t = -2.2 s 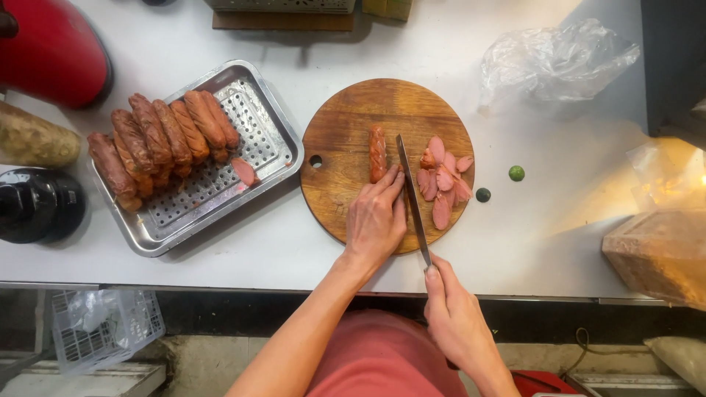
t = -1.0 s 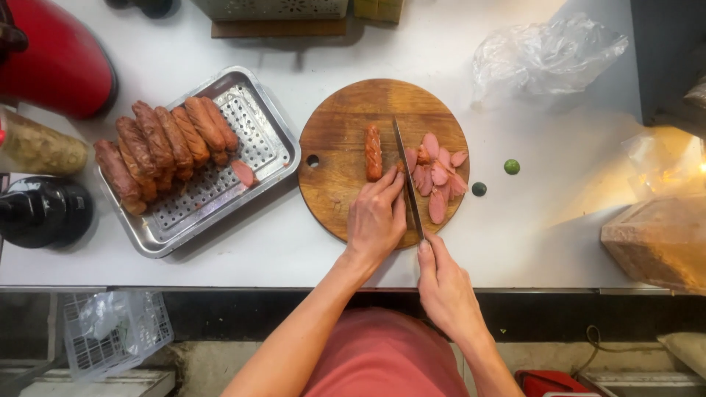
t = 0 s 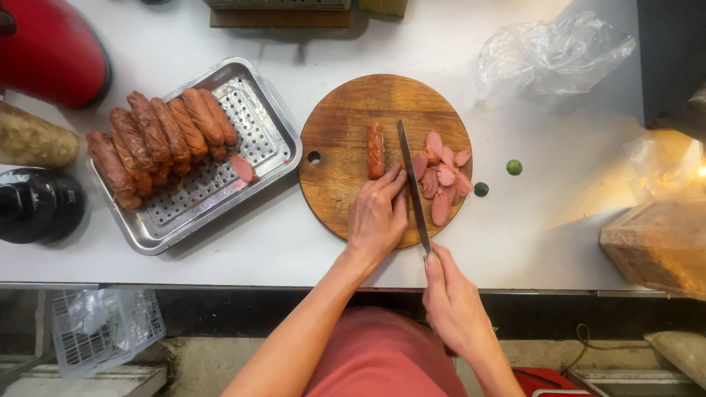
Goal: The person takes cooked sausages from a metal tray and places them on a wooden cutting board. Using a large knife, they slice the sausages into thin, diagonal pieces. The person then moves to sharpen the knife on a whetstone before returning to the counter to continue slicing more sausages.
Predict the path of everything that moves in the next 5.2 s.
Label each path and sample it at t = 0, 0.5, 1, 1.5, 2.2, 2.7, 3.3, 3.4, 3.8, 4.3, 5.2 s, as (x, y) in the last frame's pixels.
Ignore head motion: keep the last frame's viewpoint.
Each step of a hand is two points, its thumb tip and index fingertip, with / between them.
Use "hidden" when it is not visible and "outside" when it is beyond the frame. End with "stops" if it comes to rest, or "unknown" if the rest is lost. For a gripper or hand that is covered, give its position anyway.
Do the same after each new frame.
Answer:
large knife with wooden handle: (417, 205) (428, 189) (413, 187) (413, 184) (412, 187) (410, 183) (416, 201) (415, 199) (412, 192) (418, 190) (415, 213)
right hand: (430, 255)/(415, 249) (438, 240)/(423, 234) (428, 238)/(413, 233) (428, 231)/(416, 223) (428, 240)/(411, 239) (427, 232)/(413, 224) (432, 254)/(420, 241) (430, 255)/(420, 242) (424, 245)/(410, 242) (429, 241)/(414, 231) (427, 261)/(415, 254)

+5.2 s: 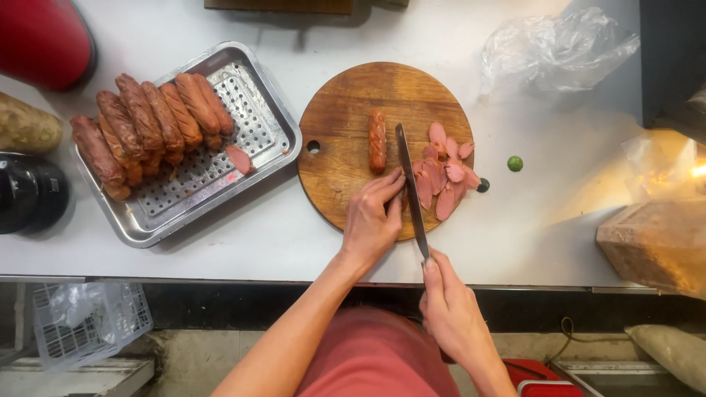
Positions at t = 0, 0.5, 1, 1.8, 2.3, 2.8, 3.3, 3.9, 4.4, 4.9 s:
large knife with wooden handle: (416, 210) (419, 191) (411, 203) (417, 200) (412, 199) (416, 216) (423, 195) (414, 209) (412, 189) (421, 191)
right hand: (429, 258)/(415, 251) (431, 244)/(417, 229) (422, 256)/(414, 239) (430, 256)/(419, 238) (427, 255)/(417, 236) (428, 266)/(415, 252) (430, 245)/(418, 232) (425, 266)/(412, 250) (420, 244)/(407, 236) (425, 238)/(412, 229)

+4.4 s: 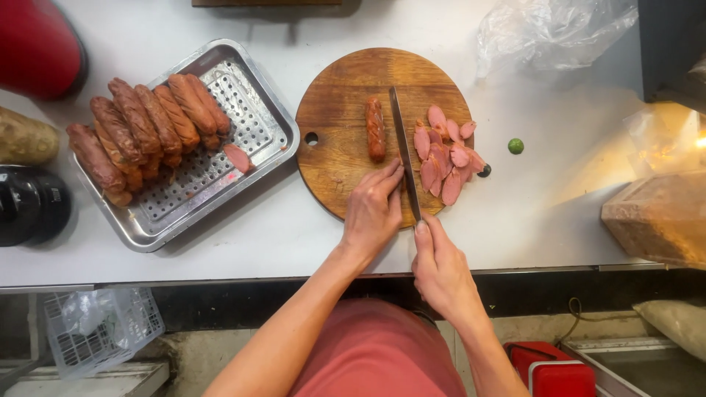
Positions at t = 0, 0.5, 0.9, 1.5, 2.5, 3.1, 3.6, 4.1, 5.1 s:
large knife with wooden handle: (410, 176) (420, 178) (410, 193) (405, 165) (411, 183) (430, 153) (409, 184) (391, 180) (396, 179)
cooked sausage: (375, 129) (375, 129) (375, 129) (375, 129) (375, 129) (375, 129) (369, 154) (378, 172) (375, 168)
left hand: (396, 187)/(403, 167) (396, 188)/(401, 165) (395, 188)/(402, 168) (395, 188)/(403, 167) (395, 189)/(403, 169) (415, 161)/(416, 147) (373, 143)/(378, 143) (383, 173)/(383, 151) (379, 176)/(381, 155)
right hand: (422, 232)/(408, 224) (426, 225)/(413, 217) (422, 247)/(409, 235) (415, 212)/(402, 207) (415, 236)/(403, 229) (433, 206)/(419, 195) (424, 232)/(408, 217) (408, 234)/(399, 215) (414, 229)/(400, 215)

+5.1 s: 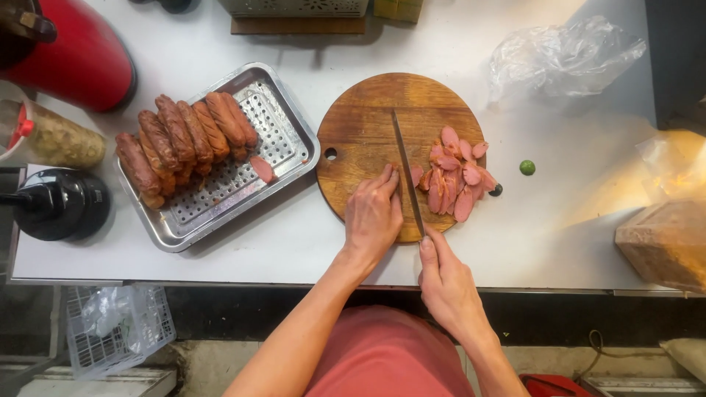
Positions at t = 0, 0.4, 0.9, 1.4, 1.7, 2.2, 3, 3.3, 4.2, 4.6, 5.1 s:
large knife with wooden handle: (411, 193) (407, 192) (405, 180) (409, 203) (406, 189) (419, 187) (409, 203) (413, 193) (406, 201) (403, 197) (408, 213)
cooked sausage: (392, 183) (392, 184) (394, 181) (393, 185) (394, 185) (394, 187) (395, 189) (395, 191) (394, 193) stops
right hand: (428, 241)/(415, 228) (423, 242)/(413, 234) (420, 228)/(407, 221) (425, 251)/(414, 239) (421, 237)/(408, 230) (429, 233)/(415, 224) (423, 247)/(411, 243) (425, 235)/(411, 230) (424, 251)/(414, 246) (422, 247)/(407, 237) (427, 260)/(413, 250)

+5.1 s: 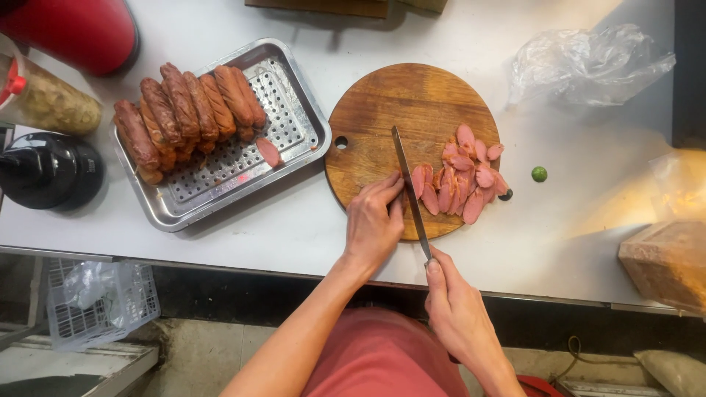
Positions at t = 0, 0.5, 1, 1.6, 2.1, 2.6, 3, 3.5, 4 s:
large knife with wooden handle: (416, 211) (407, 191) (412, 202) (405, 187) (411, 201) (416, 222) (413, 200) (418, 205) (413, 214)
right hand: (432, 260)/(417, 249) (423, 240)/(411, 231) (430, 256)/(415, 249) (421, 237)/(409, 227) (428, 256)/(414, 244) (431, 269)/(416, 262) (429, 248)/(413, 240) (433, 258)/(421, 246) (430, 265)/(416, 252)

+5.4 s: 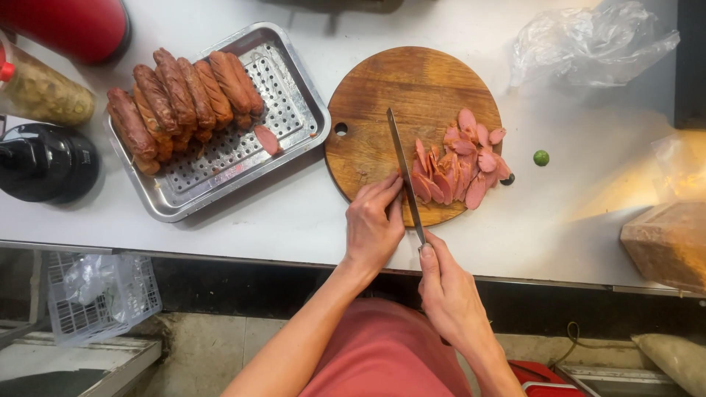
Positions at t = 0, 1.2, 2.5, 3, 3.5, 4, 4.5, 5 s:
large knife with wooden handle: (411, 197) (409, 194) (416, 173) (453, 182) (513, 184) (477, 197) (495, 186) (462, 200)
pile of sausage slices: (462, 162) (462, 162) (462, 162) (462, 162) (462, 162) (450, 164) (446, 155) (437, 134)
left hand: (400, 194)/(403, 178) (396, 202)/(403, 183) (396, 201)/(401, 182) (445, 167)/(437, 156) (439, 133)/(427, 112) (445, 156)/(425, 126) (479, 159)/(429, 114) (454, 139)/(452, 108)
right hand: (427, 251)/(415, 235) (422, 250)/(410, 235) (426, 218)/(411, 208) (458, 234)/(467, 202) (511, 242)/(510, 219) (489, 231)/(481, 209) (510, 225)/(487, 218) (476, 214)/(461, 229)

